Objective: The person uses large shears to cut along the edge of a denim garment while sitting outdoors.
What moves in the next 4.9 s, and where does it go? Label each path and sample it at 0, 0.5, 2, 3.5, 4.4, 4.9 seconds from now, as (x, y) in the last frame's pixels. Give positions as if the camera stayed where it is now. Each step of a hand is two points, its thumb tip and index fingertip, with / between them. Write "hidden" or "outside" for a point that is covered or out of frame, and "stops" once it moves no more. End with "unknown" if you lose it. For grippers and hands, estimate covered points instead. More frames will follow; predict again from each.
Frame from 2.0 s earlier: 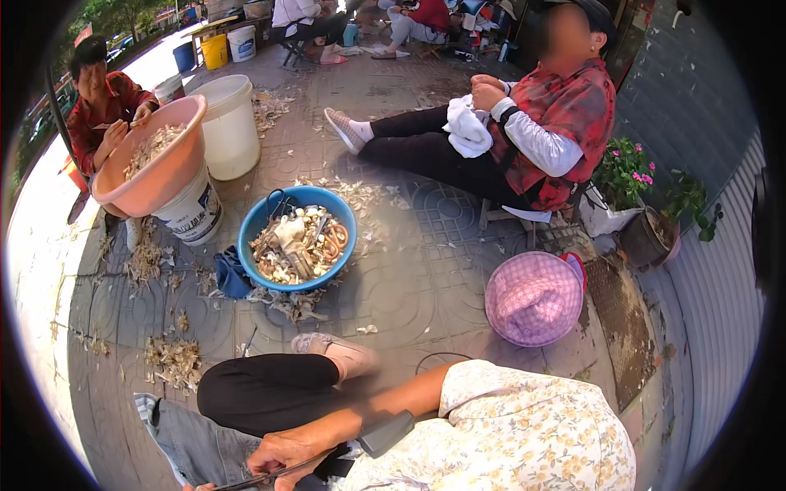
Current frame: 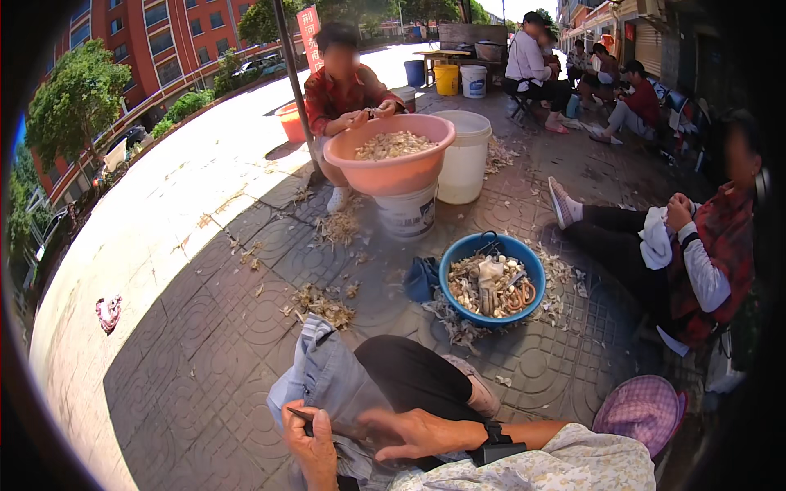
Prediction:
large dark metal shears: (303, 419) (343, 429) (343, 418) (346, 419) (348, 419) (358, 413)
light blue denim jeans: (329, 383) (330, 383) (324, 378) (323, 378) (324, 379) (335, 406)
left hand: (323, 412)/(320, 418) (311, 408)/(310, 407) (299, 407)/(302, 417) (303, 409)/(307, 419) (300, 411)/(304, 420) (306, 409)/(305, 413)
right hand: (377, 458)/(360, 419) (383, 448)/(355, 414) (365, 441)/(357, 421) (365, 441)/(356, 420) (365, 437)/(357, 420) (378, 439)/(369, 418)

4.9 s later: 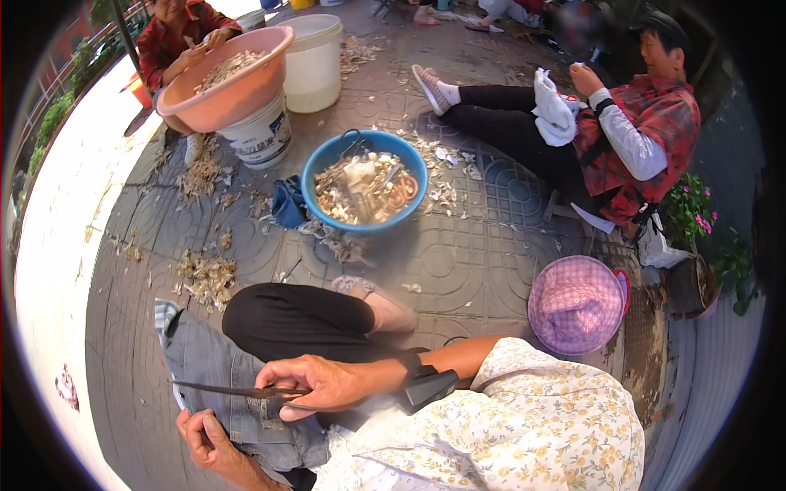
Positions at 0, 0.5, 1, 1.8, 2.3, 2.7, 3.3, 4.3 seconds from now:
large dark metal shears: (252, 393) (281, 387) (282, 393) (275, 405) (257, 390) (271, 406) (281, 406) (281, 404)
left hand: (204, 406)/(209, 409) (215, 403)/(192, 394) (218, 404)/(205, 399) (218, 404)/(208, 401) (231, 401)/(219, 398) (227, 402)/(213, 399) (226, 403)/(213, 400) (240, 404)/(228, 402)
right hand: (284, 416)/(266, 393) (313, 418)/(295, 393) (307, 413)/(301, 402) (293, 414)/(299, 417) (278, 399)/(265, 389) (290, 419)/(290, 415) (297, 406)/(306, 421) (299, 416)/(302, 413)

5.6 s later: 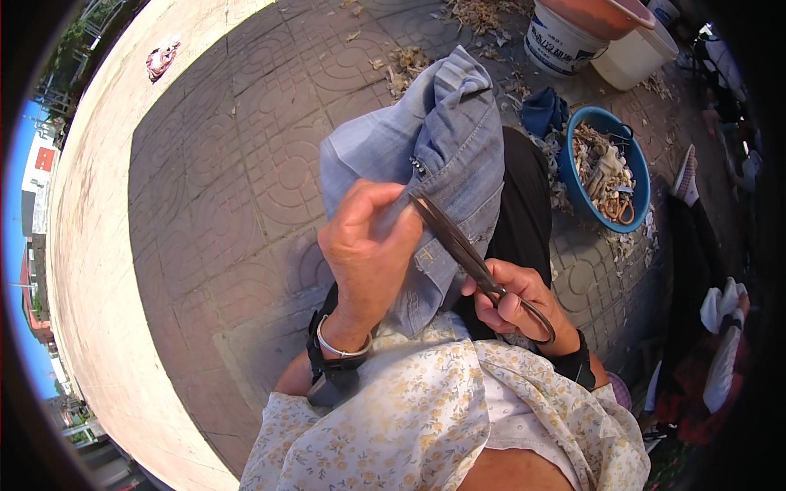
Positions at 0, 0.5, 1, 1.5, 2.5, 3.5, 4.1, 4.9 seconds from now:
large dark metal shears: (479, 270) (597, 173) (487, 271) (487, 271) (553, 201) (495, 278) stops
left hand: (411, 208)/(402, 197) (430, 221)/(422, 213) (417, 213)/(406, 198) (412, 213)/(404, 198) (440, 225)/(430, 216) (426, 224)/(414, 201) (426, 222)/(413, 202) (420, 223)/(414, 199)
right hand: (508, 301)/(467, 291) (644, 228)/(539, 190) (522, 306)/(475, 299) (535, 295)/(477, 305) (589, 243)/(509, 229) (538, 302)/(488, 313) (535, 302)/(489, 314) (548, 289)/(491, 319)

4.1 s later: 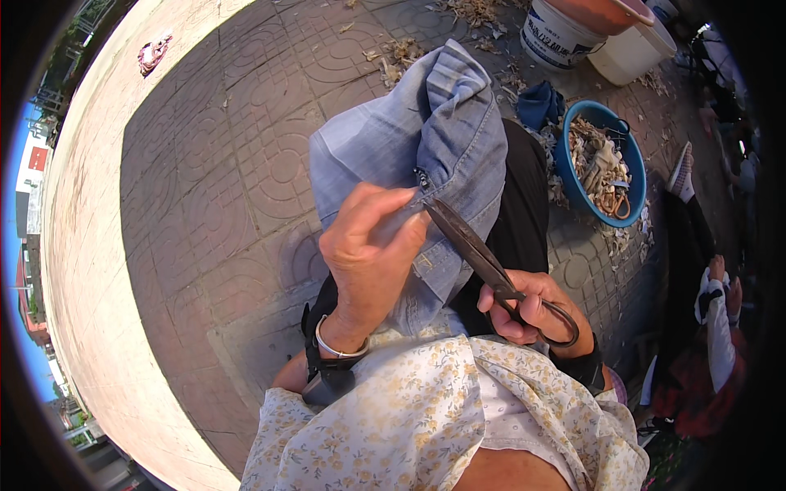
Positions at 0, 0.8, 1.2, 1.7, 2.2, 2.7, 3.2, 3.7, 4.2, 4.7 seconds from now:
large dark metal shears: (494, 273) (498, 272) (498, 272) (506, 243) (497, 279) (496, 278) (515, 226) (500, 280) stops
left hand: (422, 216)/(409, 195) (415, 217)/(410, 193) (414, 215)/(408, 195) (441, 228)/(424, 208) (426, 227)/(416, 203) (417, 220)/(414, 201) (433, 228)/(418, 206) (426, 223)/(413, 203) (423, 222)/(414, 204) (425, 225)/(419, 208)
right hand: (536, 299)/(487, 310) (549, 286)/(489, 316) (544, 282)/(492, 316) (556, 266)/(487, 275) (548, 305)/(491, 319) (542, 301)/(491, 319) (556, 256)/(487, 263) (547, 308)/(494, 317) (544, 302)/(491, 318) (550, 287)/(489, 316)

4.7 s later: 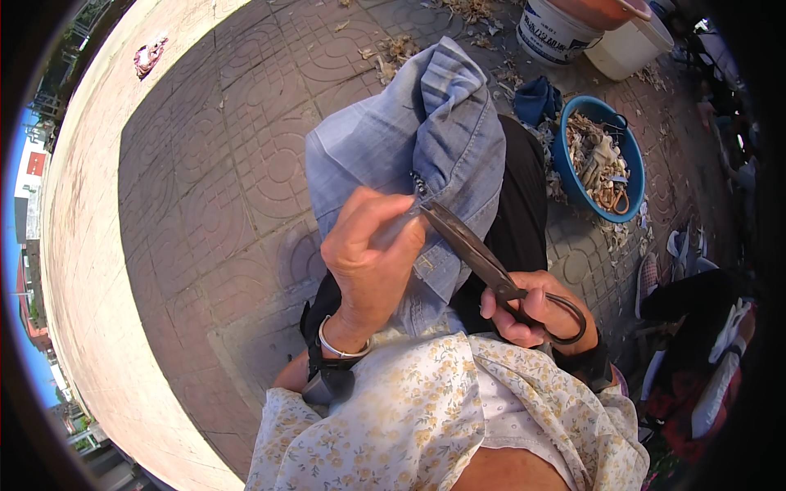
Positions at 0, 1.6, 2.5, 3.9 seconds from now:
large dark metal shears: (495, 275) (484, 275) (520, 258) (503, 283)
left hand: (422, 223)/(415, 206) (419, 216)/(409, 205) (441, 232)/(420, 214) (426, 227)/(414, 210)
right hand: (549, 285)/(487, 314) (518, 304)/(476, 307) (554, 298)/(501, 291) (553, 299)/(494, 324)

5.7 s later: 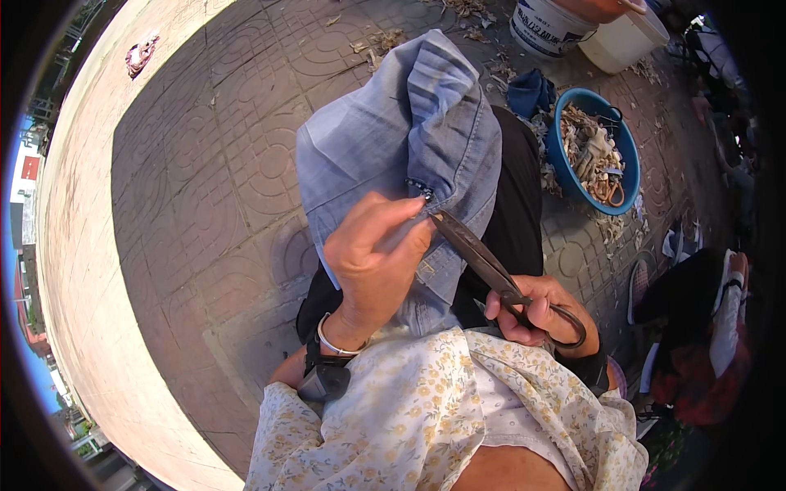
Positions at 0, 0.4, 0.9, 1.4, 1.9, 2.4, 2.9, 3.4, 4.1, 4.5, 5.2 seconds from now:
large dark metal shears: (500, 281) (500, 282) (493, 279) (572, 183) (497, 274) (493, 281) (528, 255) (532, 114) hidden hidden (244, 119)
light blue denim jeans: (409, 174) (408, 175) (408, 175) (407, 179) (403, 174) (403, 174) (395, 180) (288, 219) (164, 308) (121, 344) (136, 365)
left hand: (425, 223)/(418, 202) (422, 224)/(418, 203) (418, 219)/(412, 202) (450, 235)/(441, 224) (415, 222)/(400, 206) (412, 222)/(397, 203) (385, 226)/(369, 202) (213, 285)/(199, 280) unknown
right hand: (545, 304)/(494, 318) (557, 293)/(492, 323) (537, 297)/(485, 316) (601, 207)/(514, 222) (547, 301)/(484, 312) (543, 301)/(490, 319) (553, 299)/(508, 281) (513, 154)/(505, 123) (244, 162)/(233, 125) (192, 159)/(202, 133) (224, 167)/(241, 147)

